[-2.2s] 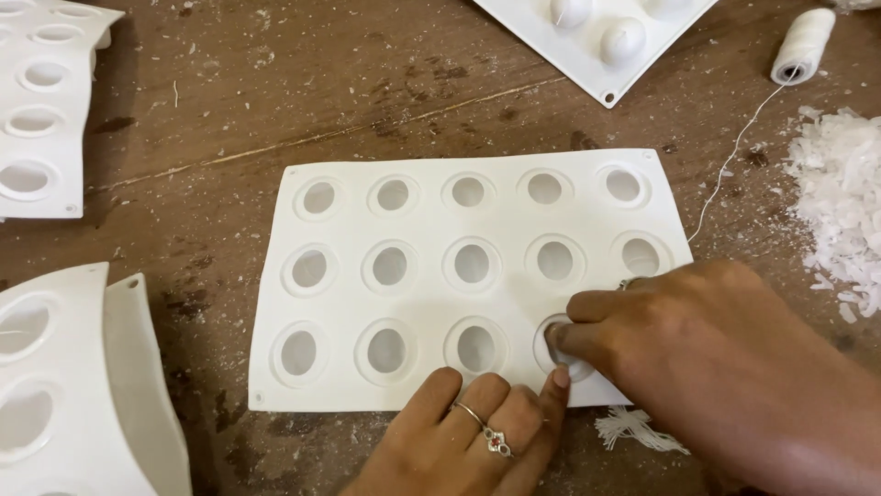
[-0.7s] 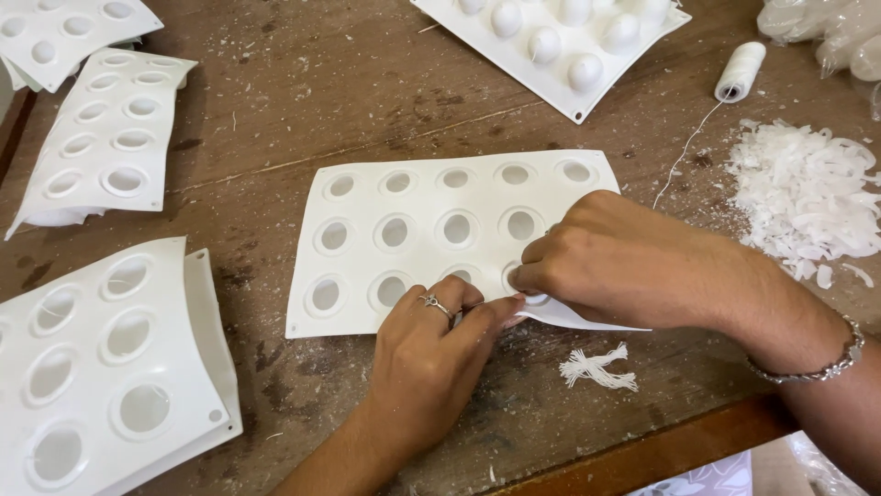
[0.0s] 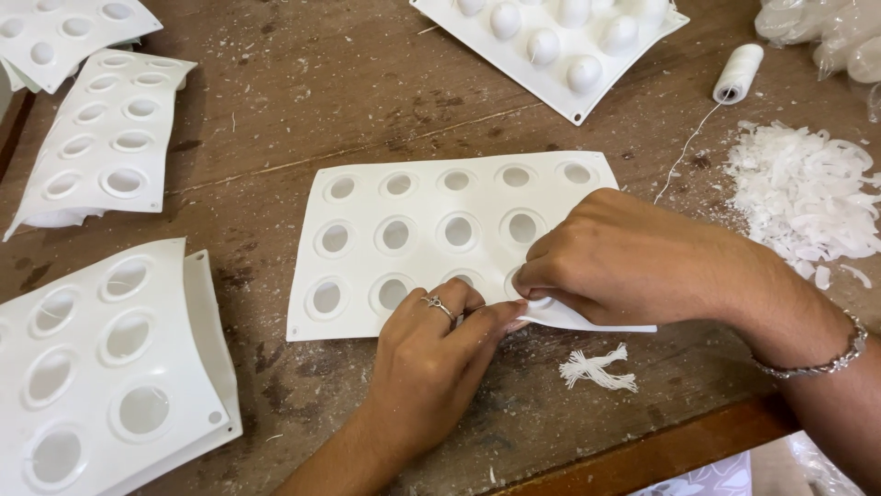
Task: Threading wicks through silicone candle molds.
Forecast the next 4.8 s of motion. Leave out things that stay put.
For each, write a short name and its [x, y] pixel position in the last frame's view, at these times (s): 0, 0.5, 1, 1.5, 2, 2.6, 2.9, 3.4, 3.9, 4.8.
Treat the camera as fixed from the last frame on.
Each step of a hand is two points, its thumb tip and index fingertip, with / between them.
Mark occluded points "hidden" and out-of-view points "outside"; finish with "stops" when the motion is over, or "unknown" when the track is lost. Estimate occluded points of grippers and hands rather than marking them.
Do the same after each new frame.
bundle of cut white wicks: [596, 368] [596, 368] [596, 368] [596, 368] [596, 368] [583, 377] stops
left hand: [503, 330]/[514, 307] [504, 334]/[515, 307] [498, 343]/[513, 301] [490, 353]/[495, 299] [479, 349]/[492, 297] [498, 404]/[548, 363] [526, 407]/[557, 361] [559, 409]/[568, 353] [564, 415]/[570, 352] [566, 420]/[568, 366]
right hand: [550, 281]/[538, 290] [547, 294]/[543, 296] [521, 265]/[515, 256] [587, 213]/[614, 170] [600, 193]/[612, 132] [619, 373]/[607, 362] [595, 370]/[602, 361] [595, 370]/[593, 354] [600, 368]/[597, 346] [602, 367]/[604, 353]

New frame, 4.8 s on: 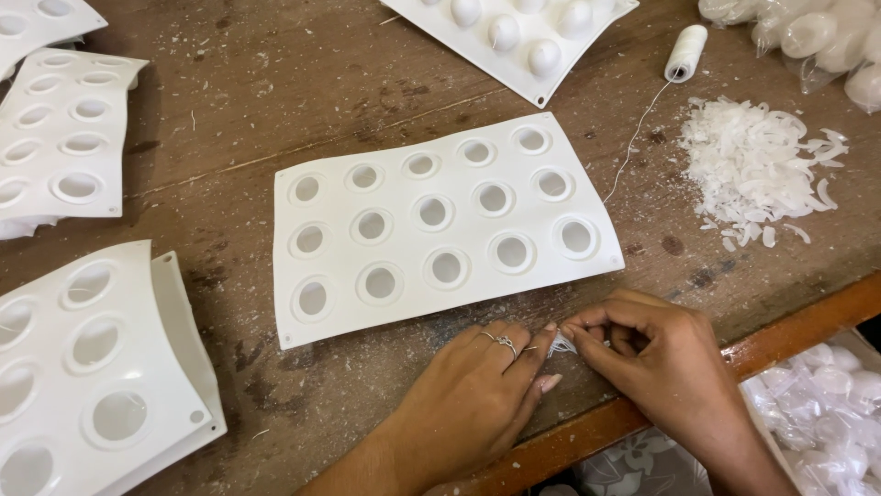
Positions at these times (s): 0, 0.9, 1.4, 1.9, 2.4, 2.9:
single white wick: hidden hidden hidden [633, 335] [623, 363] [535, 347]
left hand: [550, 382]/[549, 332] [555, 392]/[553, 346] [551, 390]/[551, 350] [548, 392]/[549, 349] [506, 356]/[562, 306] [471, 302]/[475, 243]
right hand: [580, 334]/[581, 321] [580, 336]/[582, 322] [584, 334]/[583, 327] [685, 345]/[673, 327] [640, 340]/[627, 319] [553, 332]/[542, 304]

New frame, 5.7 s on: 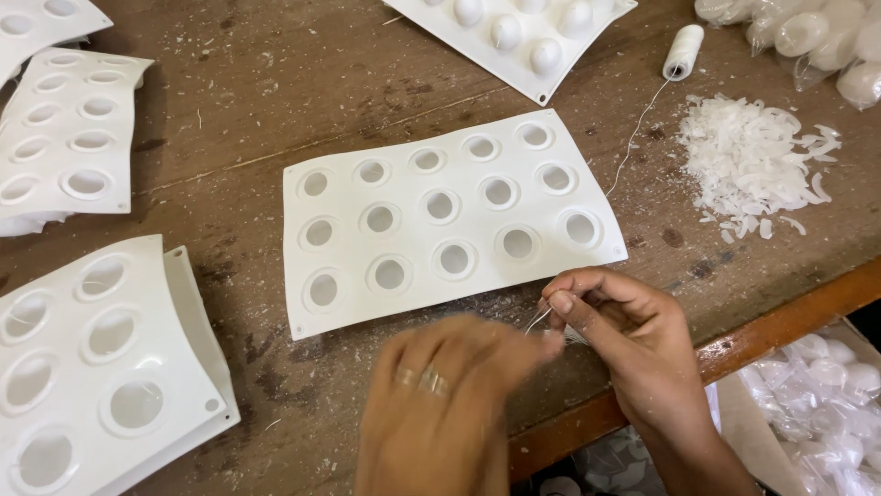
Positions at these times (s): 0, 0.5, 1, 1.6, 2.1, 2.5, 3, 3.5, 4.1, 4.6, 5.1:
single white wick: [538, 317] [568, 344] [542, 330] [537, 340] [536, 340] [537, 340] [540, 339] [543, 336] [509, 306] [502, 323] [532, 330]
long metal needle: [533, 320] [537, 401] hidden hidden hidden hidden hidden [535, 345] [528, 338] [527, 343] hidden
left hand: outside/[577, 446] [540, 390]/[556, 370] [513, 349]/[527, 326] [514, 363]/[530, 341] [519, 366]/[531, 345] [517, 366]/[532, 344] [511, 373]/[526, 341] [515, 374]/[527, 352] [518, 363]/[518, 353] [518, 364]/[515, 351] [503, 343]/[501, 333]
right hand: [565, 305]/[554, 292] [577, 303]/[554, 307] [554, 321]/[541, 296] [557, 328]/[553, 305] [554, 332]/[552, 306] [554, 331]/[551, 306] [562, 336]/[557, 312] [564, 348]/[557, 322] [562, 360]/[573, 340] [558, 350]/[550, 329] [583, 333]/[563, 316]

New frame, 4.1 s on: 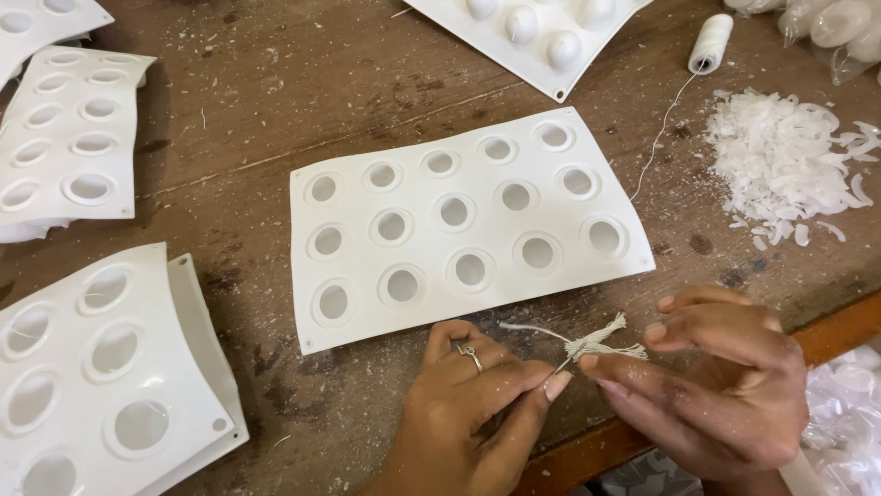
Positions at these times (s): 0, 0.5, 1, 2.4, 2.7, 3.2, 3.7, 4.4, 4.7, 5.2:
white silicone candle mold: [456, 223] [456, 223] [456, 223] [484, 230] [484, 226] [469, 226] [468, 224] [470, 227] [474, 228] [479, 230]
single white wick: [540, 331] [533, 349] [563, 354] hidden [612, 293] [528, 373] [532, 373] [537, 372] [538, 366] [505, 326]
long metal needle: [562, 366] [561, 373] hidden [655, 253] [642, 252] [522, 335] [526, 333] [527, 336] [530, 336] [517, 321]
left hand: [551, 394]/[551, 383] [551, 395]/[548, 381] [535, 374]/[532, 362] [567, 306]/[536, 248] [503, 292]/[499, 259] [472, 226]/[470, 234] [471, 229]/[468, 237] [474, 234]/[464, 232] [484, 241]/[468, 230] [503, 268]/[495, 248]
right hand: [597, 388]/[612, 369] [595, 380]/[586, 358] [615, 354]/[595, 336] [650, 299]/[648, 268] [640, 310]/[636, 281] [558, 397]/[548, 364] [563, 395]/[551, 358] [560, 393]/[551, 361] [561, 392]/[551, 359] [540, 348]/[519, 314]

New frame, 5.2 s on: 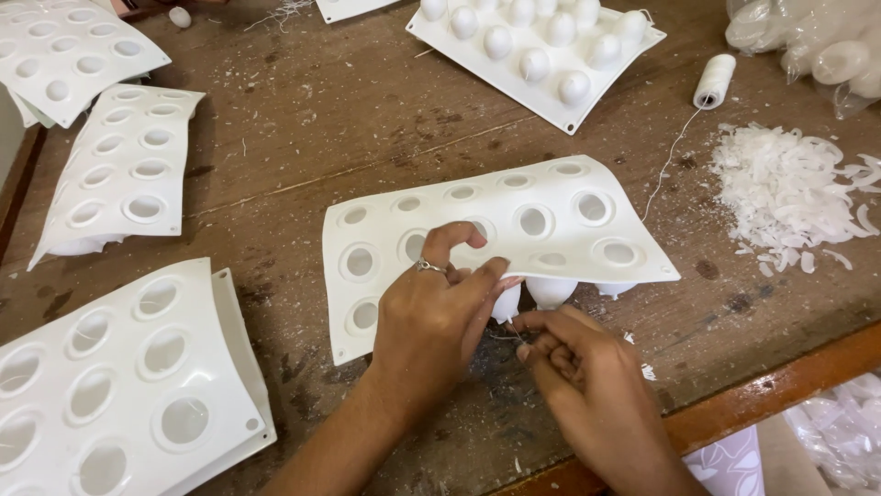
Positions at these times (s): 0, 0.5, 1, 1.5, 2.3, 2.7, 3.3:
single white wick: [507, 338] [511, 343] [516, 350] [522, 353] [514, 344] [512, 334] [510, 320]
long metal needle: [518, 333] [509, 313] [498, 290] hidden hidden [494, 249] hidden
left hand: [502, 281]/[495, 262] [527, 307]/[523, 276] [511, 315]/[518, 287] [514, 317]/[512, 302] [502, 299]/[504, 285] stops
right hand: [539, 360]/[520, 327] [537, 351]/[537, 326] [528, 374]/[535, 340] [504, 283]/[510, 271] [497, 275]/[500, 276] [485, 243]/[489, 252] [487, 271]/[485, 267]

